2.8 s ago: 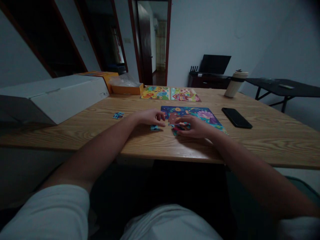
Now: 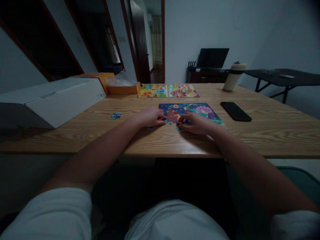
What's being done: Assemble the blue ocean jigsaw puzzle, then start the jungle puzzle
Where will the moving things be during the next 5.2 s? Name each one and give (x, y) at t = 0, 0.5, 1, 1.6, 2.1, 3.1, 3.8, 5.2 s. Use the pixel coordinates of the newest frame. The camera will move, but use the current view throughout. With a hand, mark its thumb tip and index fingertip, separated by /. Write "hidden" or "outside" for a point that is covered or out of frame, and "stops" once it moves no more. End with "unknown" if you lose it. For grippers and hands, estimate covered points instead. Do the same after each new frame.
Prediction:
light blue corner puzzle piece: (151, 127) (151, 127) (151, 125) (159, 128) stops

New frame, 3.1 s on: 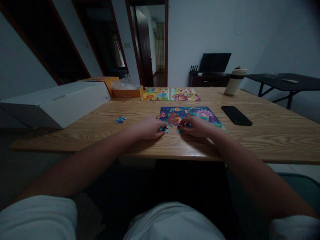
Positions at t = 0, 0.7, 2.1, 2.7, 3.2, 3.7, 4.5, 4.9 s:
dark blue patterned puzzle piece: (120, 120) (120, 120) (122, 120) (174, 120) (173, 130) (173, 129) (171, 128) (174, 131)
left hand: (165, 132)/(165, 131) (164, 133)/(165, 133) (124, 125)/(127, 118) (162, 118)/(170, 117) (168, 135)/(169, 131) (167, 130)/(170, 129) (173, 135)/(174, 128) (170, 134)/(174, 131)
right hand: (181, 129)/(179, 130) (181, 129)/(181, 131) (181, 129)/(180, 130) (180, 126)/(176, 120) (180, 130)/(177, 130) (181, 130)/(177, 132) (177, 135)/(174, 133) (181, 132)/(171, 130)

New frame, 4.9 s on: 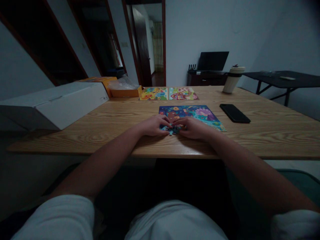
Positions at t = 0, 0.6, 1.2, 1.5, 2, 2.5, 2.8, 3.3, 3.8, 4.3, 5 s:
blue ocean jigsaw puzzle: (189, 115) (189, 115) (189, 115) (189, 115) (189, 115) (189, 115) (181, 117) (168, 122) hidden hidden (108, 112)
right hand: (180, 131)/(170, 129) (176, 131)/(169, 127) (178, 125)/(174, 125) (179, 128)/(176, 130) (178, 129)/(178, 132) (179, 131)/(180, 135) (178, 125)/(176, 129) (180, 122)/(184, 128) (178, 123)/(179, 127) unknown

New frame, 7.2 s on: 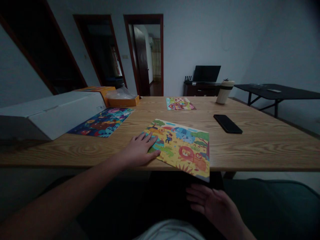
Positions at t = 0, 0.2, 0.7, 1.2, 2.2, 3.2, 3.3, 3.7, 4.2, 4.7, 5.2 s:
yellow jungle jigsaw puzzle: (178, 145) (177, 146) (175, 134) (169, 130) stops
orange lion puzzle pieces: hidden hidden hidden hidden (174, 110) (171, 111) (170, 111) (170, 111) (169, 111) (169, 114) (169, 116)
left hand: (161, 153)/(159, 138) (158, 150)/(157, 138) (162, 140)/(159, 131) (164, 138)/(158, 133) (165, 115)/(162, 111) (168, 114)/(162, 108) (167, 114)/(162, 108) (166, 113)/(162, 109) (166, 113)/(162, 109) (168, 115)/(166, 112) (171, 114)/(168, 114)
right hand: (211, 185)/(191, 187) (213, 180)/(196, 179) (200, 139)/(192, 135) (191, 134)/(191, 127) (180, 111)/(182, 104) (178, 111)/(179, 105) (177, 111)/(179, 106) (176, 113)/(178, 108) (179, 111)/(181, 107) (173, 116)/(173, 111) (174, 113)/(171, 113)

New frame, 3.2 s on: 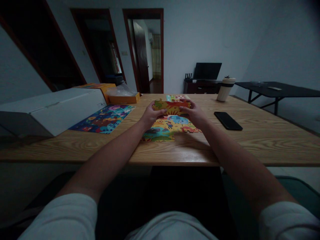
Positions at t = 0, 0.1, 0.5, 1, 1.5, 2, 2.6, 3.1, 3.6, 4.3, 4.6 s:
orange lion puzzle pieces: (171, 108) (171, 108) (171, 108) (170, 108) (170, 111) (170, 113) (166, 117) (166, 116) (168, 120) stops
small orange puzzle section: hidden hidden hidden hidden hidden hidden (190, 128) (189, 126) (196, 127) (193, 126) (193, 125)
left hand: (169, 110)/(163, 105) (168, 110)/(163, 105) (167, 110)/(163, 106) (167, 109)/(163, 106) (169, 112)/(167, 109) (172, 111)/(169, 111) (168, 116)/(166, 112) (169, 117)/(166, 112) (171, 120)/(169, 115) stops
right hand: (179, 108)/(180, 102) (178, 108)/(180, 103) (177, 109)/(179, 105) (180, 108)/(182, 104) (174, 113)/(174, 108) (175, 110)/(172, 110) (189, 131)/(189, 124) (192, 129)/(194, 129) (195, 124)/(197, 118) (193, 130)/(191, 124) (195, 127)/(194, 125)

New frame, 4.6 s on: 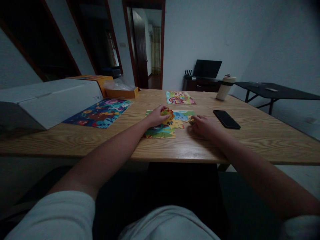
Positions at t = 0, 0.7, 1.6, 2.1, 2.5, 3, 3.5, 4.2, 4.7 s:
orange lion puzzle pieces: (167, 115) (168, 115) (168, 115) (169, 120) (170, 124) stops
green jungle puzzle section: hidden (190, 116) (190, 116) (190, 116) (192, 116) (191, 114) (190, 112) (188, 115) (184, 114)
left hand: (169, 117)/(169, 111) (170, 116)/(168, 111) (172, 113)/(171, 108) (170, 119)/(171, 112) (171, 124)/(173, 116) stops
right hand: (194, 124)/(192, 122) (198, 122)/(195, 121) (172, 119)/(168, 110) (203, 105)/(201, 108) (198, 109)/(198, 110) (189, 112)/(191, 113) (190, 113)/(190, 112) (189, 112)/(188, 111) unknown

